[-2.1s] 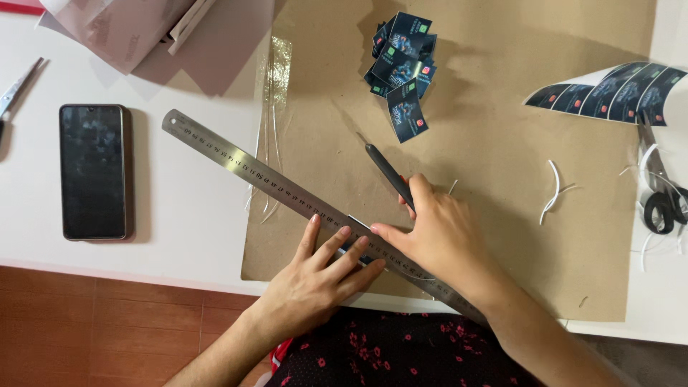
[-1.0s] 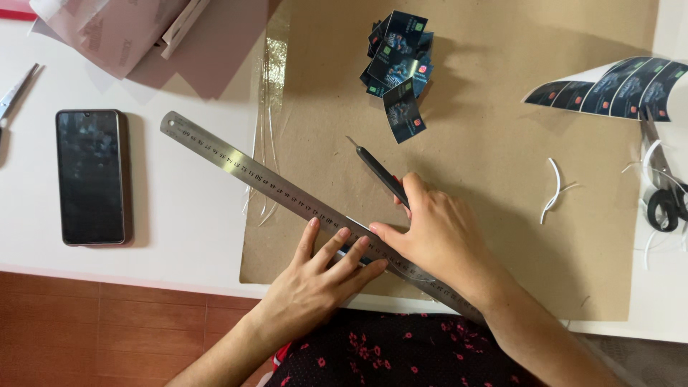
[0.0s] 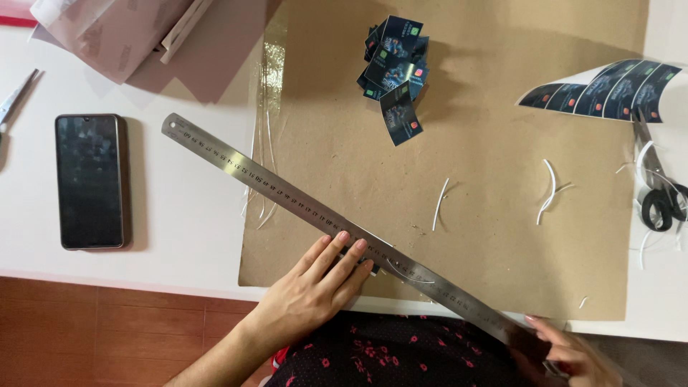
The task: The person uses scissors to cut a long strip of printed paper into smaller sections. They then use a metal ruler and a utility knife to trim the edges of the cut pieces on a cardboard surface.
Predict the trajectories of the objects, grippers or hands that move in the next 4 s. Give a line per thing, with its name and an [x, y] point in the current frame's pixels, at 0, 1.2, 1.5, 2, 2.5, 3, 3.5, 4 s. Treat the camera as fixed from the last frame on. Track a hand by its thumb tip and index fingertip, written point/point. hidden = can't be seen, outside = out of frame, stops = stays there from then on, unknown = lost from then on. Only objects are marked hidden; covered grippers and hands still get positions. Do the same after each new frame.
black and red utility knife: [557, 368] [545, 373] [571, 344] [392, 246] [392, 249] [391, 251] [389, 249] [405, 258]
right hand: [544, 374]/[552, 374] [522, 338]/[553, 379] [546, 339]/[542, 328] [399, 249]/[386, 239] [398, 254]/[384, 243] [397, 255]/[382, 245] [387, 267]/[381, 242] [425, 282]/[400, 250]

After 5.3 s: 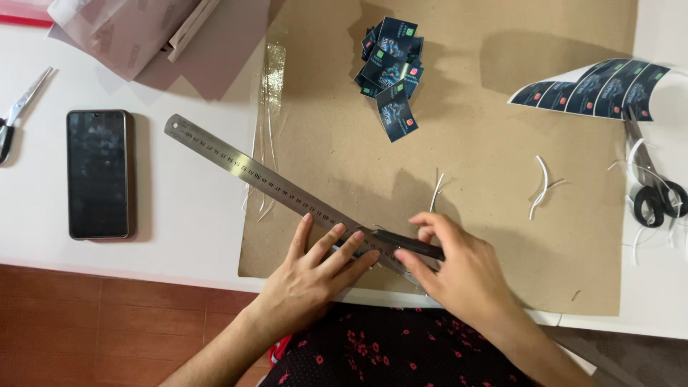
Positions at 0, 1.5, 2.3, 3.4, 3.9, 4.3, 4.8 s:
long metal ruler: [383, 252] [391, 247] [396, 218] [400, 222] [405, 224] [415, 229] [415, 227]
black and red utility knife: [419, 247] [529, 336] [568, 357] [578, 350] [581, 354] [596, 325] [608, 319]
small dark blue printed card: [353, 248] [358, 249] [351, 235] [361, 232] [373, 222] [385, 207] [381, 210]
left hand: [343, 275]/[376, 254] [333, 280]/[349, 249] [336, 301]/[349, 256] [366, 314]/[368, 243] [395, 295]/[384, 242] [398, 292]/[391, 227] [402, 307]/[387, 233]
right hand: [403, 254]/[415, 229] [529, 345]/[531, 321] [541, 367]/[546, 354] [554, 341]/[557, 328] [570, 332]/[569, 315] [576, 317]/[585, 293] [571, 318]/[584, 290]

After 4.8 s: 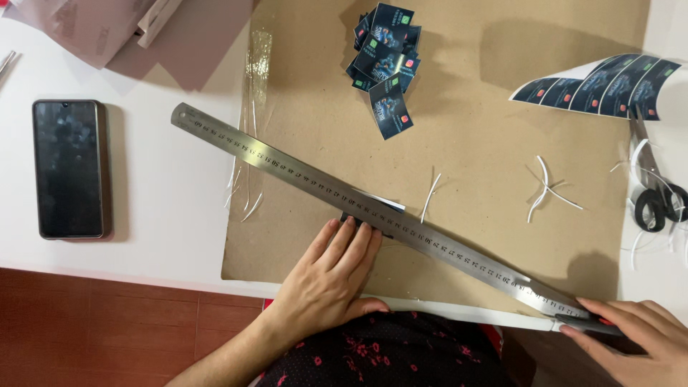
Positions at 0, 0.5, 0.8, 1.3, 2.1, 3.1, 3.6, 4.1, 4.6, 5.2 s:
black and red utility knife: [604, 327] [609, 327] [442, 312] [413, 281] stops
left hand: [392, 315]/[379, 235] [388, 309]/[379, 234] [389, 305]/[379, 235] [381, 299]/[382, 238] stops
right hand: [566, 323]/[581, 296] [566, 323]/[588, 287] [444, 264]/[435, 242] [425, 241]/[402, 226] [434, 239]/[404, 224] [427, 235]/[404, 225] stops

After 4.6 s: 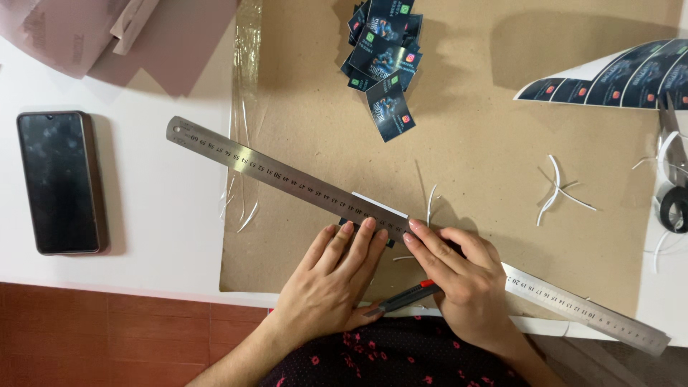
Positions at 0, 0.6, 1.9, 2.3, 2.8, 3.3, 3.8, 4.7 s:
black and red utility knife: [417, 292] [416, 293] [406, 213] [408, 220] stops
left hand: [386, 311]/[384, 236] [385, 311]/[385, 234] [405, 327]/[394, 234] [404, 314]/[394, 233] [390, 307]/[393, 232] stops
right hand: [433, 248]/[406, 235] [430, 249]/[405, 235] [427, 229]/[403, 207] [426, 230]/[397, 214] [423, 234]/[397, 218] [424, 236]/[397, 219] [421, 233]/[396, 219] [434, 248]/[398, 218]

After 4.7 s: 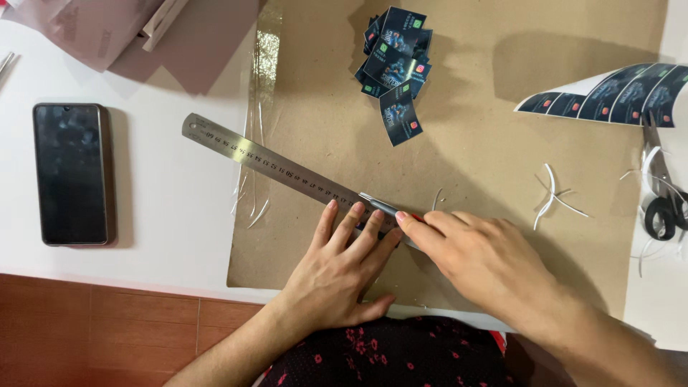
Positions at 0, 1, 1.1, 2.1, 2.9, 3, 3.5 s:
long metal ruler: [413, 232] [414, 234] [414, 235] [431, 222] [441, 222] stops
black and red utility knife: [411, 218] [461, 245] [465, 247] [484, 213] [470, 247] [446, 264] [436, 260]
small dark blue printed card: [378, 229] [378, 230] [379, 229] [370, 234] [400, 61] [415, 48] hidden
left hand: [394, 301]/[399, 231] [391, 300]/[397, 232] [392, 300]/[397, 232] [377, 327]/[374, 255] [389, 129]/[399, 129] [381, 94]/[422, 85] [413, 129]/[457, 61]
right hand: [438, 247]/[404, 217] [500, 276]/[457, 241] [502, 277]/[461, 242] [453, 251]/[480, 206] [469, 257]/[479, 233] [448, 272]/[453, 249] [428, 276]/[433, 204]

